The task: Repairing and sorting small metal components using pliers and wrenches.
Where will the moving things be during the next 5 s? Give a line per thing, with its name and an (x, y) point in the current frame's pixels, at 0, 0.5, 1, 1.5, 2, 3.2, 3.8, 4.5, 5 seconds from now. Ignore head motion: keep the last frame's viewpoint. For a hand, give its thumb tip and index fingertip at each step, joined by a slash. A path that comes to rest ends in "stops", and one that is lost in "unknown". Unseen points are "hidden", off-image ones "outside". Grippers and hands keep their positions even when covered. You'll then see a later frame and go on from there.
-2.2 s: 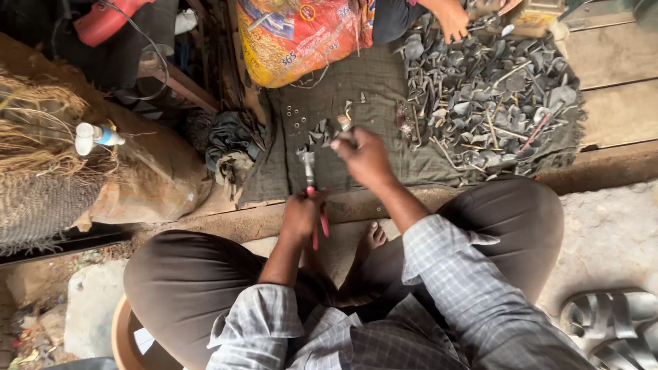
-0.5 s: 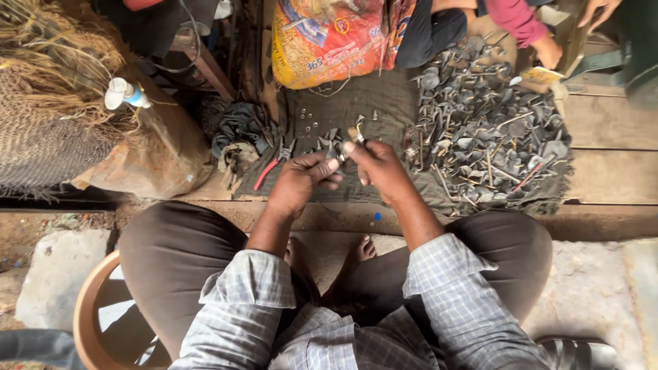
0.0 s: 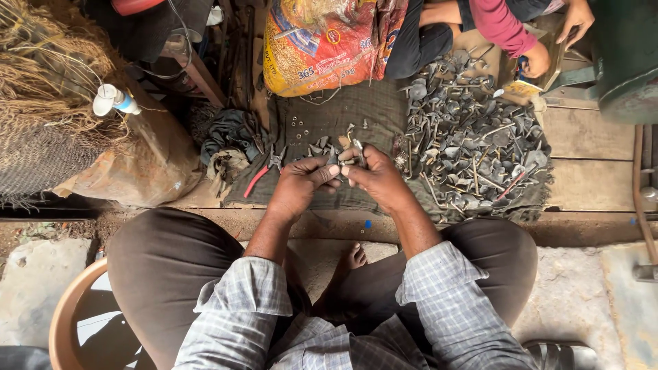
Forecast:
small silver wrench: (359, 150) (360, 149) (366, 190) (352, 204) (350, 206) (347, 197) (347, 193) (344, 164) (350, 163)
dark flat metal part: (334, 162) (335, 160) (332, 158) (325, 174) (322, 172) (325, 175) (323, 174) stops
left hand: (334, 168)/(339, 160) (334, 166)/(338, 156) (332, 164)/(336, 152) (328, 166)/(328, 173) (323, 162)/(325, 171) (327, 163)/(331, 162) (321, 165)/(326, 168) (321, 159)/(321, 174) (320, 158)/(324, 169)
right hand: (343, 168)/(343, 159) (345, 165)/(345, 157) (350, 152)/(350, 166) (336, 171)/(333, 177) (331, 167)/(329, 184) (333, 169)/(327, 184) (333, 169)/(331, 178) (326, 170)/(331, 171) (330, 168)/(331, 169)

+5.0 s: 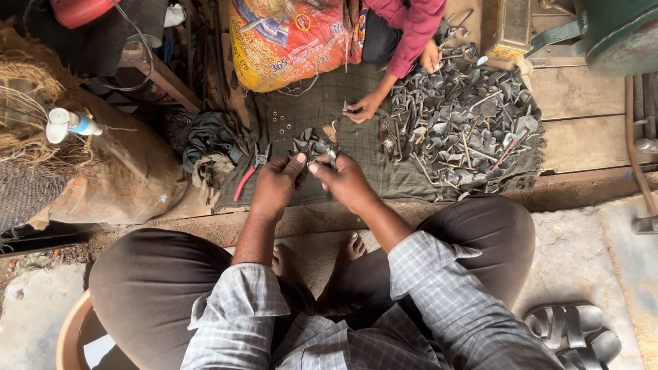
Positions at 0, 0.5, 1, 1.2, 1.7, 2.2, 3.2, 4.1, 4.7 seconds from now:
small silver wrench: (332, 158) (327, 157) (330, 157) (335, 192) (333, 173) (332, 153) (333, 155) (342, 153) (347, 157)
right hand: (311, 166)/(314, 167) (310, 166)/(313, 156) (312, 165)/(317, 158) (315, 158)/(317, 168) (316, 160)/(316, 164) (313, 164)/(314, 160) (321, 157)/(318, 161) (332, 166)/(320, 150) (336, 161)/(325, 143)

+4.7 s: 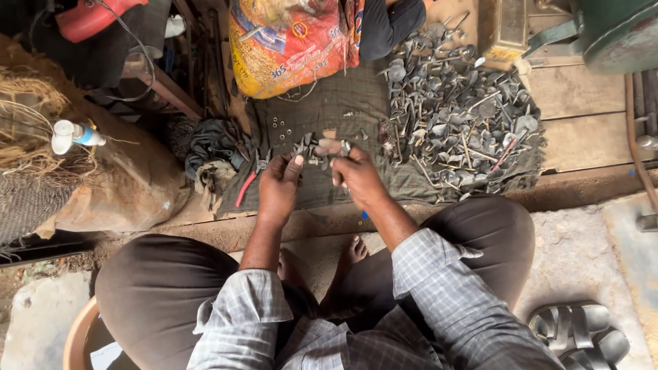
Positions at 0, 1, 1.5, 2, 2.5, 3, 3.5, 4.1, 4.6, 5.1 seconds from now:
small silver wrench: (344, 159) (333, 182) (334, 178) (332, 179) (336, 189) (340, 183) (340, 183) (339, 180) (343, 181) (348, 179)
dark flat metal part: (301, 161) (305, 164) (306, 168) (303, 174) (310, 183) (316, 180) (317, 183) (318, 181) (320, 183) hidden
left hand: (300, 159)/(301, 163) (301, 159)/(299, 160) (301, 161)/(300, 164) (301, 162)/(307, 169) (312, 169)/(316, 179) (319, 166)/(322, 172) (320, 169)/(323, 172) (317, 165)/(323, 165) (318, 168)/(322, 172) (276, 155)/(278, 157)
right hand: (334, 163)/(323, 146) (318, 164)/(317, 164) (321, 166)/(318, 160) (311, 171)/(313, 168) (320, 176)/(318, 176) (328, 171)/(326, 174) (325, 175)/(327, 175) (327, 170)/(326, 167) (329, 172)/(326, 170) (343, 158)/(341, 163)

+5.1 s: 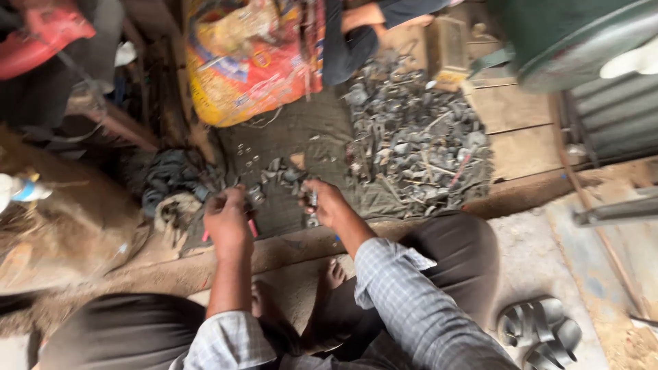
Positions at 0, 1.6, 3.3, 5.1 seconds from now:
left hand: (235, 187)/(238, 189) (208, 199)/(221, 198) (260, 210)/(265, 204) (273, 214)/(273, 206)
right hand: (307, 181)/(305, 186) (287, 222)/(285, 224) outside outside

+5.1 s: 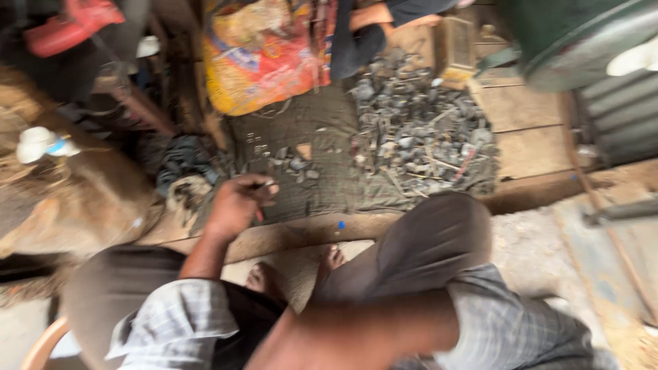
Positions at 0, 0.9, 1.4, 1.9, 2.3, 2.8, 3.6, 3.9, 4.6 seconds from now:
small silver wrench: hidden (333, 171) (318, 184) (308, 208) (315, 198) (319, 187) (316, 184) (313, 189) (316, 182)
dark flat metal part: (263, 191) (277, 196) (277, 198) (279, 214) (272, 210) (271, 207) (266, 215) (270, 219) (268, 221)
short silver bolt: hidden (290, 186) (289, 191) (295, 208) (287, 206) (294, 197) stops
left hand: (273, 188)/(273, 182) (290, 195)/(288, 187) (288, 197)/(287, 188) (286, 213)/(291, 207) (280, 207)/(281, 211) stops
right hand: outside (306, 176)/(304, 172) (301, 184)/(303, 184) (302, 213)/(301, 202) (293, 201)/(292, 203) (298, 191)/(299, 201) (298, 187)/(300, 195) (299, 196)/(302, 195) (299, 190)/(306, 198)

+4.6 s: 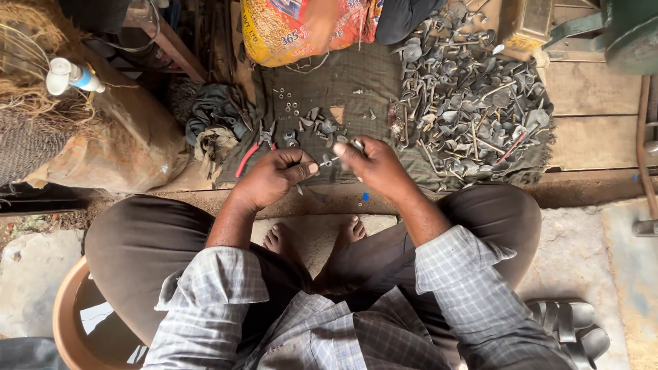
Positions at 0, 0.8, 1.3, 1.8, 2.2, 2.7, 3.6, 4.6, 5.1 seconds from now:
small silver wrench: (357, 146) (351, 147) (371, 163) (343, 160) (337, 150) (342, 108) hidden (343, 175) (353, 132)
small grey metal piece: hidden hidden hidden hidden hidden hidden hidden (298, 146) (328, 144)
left hand: (316, 168)/(314, 174) (316, 168)/(314, 172) (315, 164)/(317, 165) (319, 172)/(319, 172) (304, 178)/(302, 170) (294, 175)/(296, 169) (336, 155)/(333, 160) (296, 147)/(295, 148) (321, 129)/(328, 130)
right hand: (337, 152)/(343, 162) (337, 151)/(346, 164) (355, 138)/(355, 142) (323, 167)/(323, 167) (324, 155)/(330, 159) (326, 113)/(330, 118) (354, 213)/(359, 214) (344, 178)/(349, 181) (340, 135)/(341, 131)

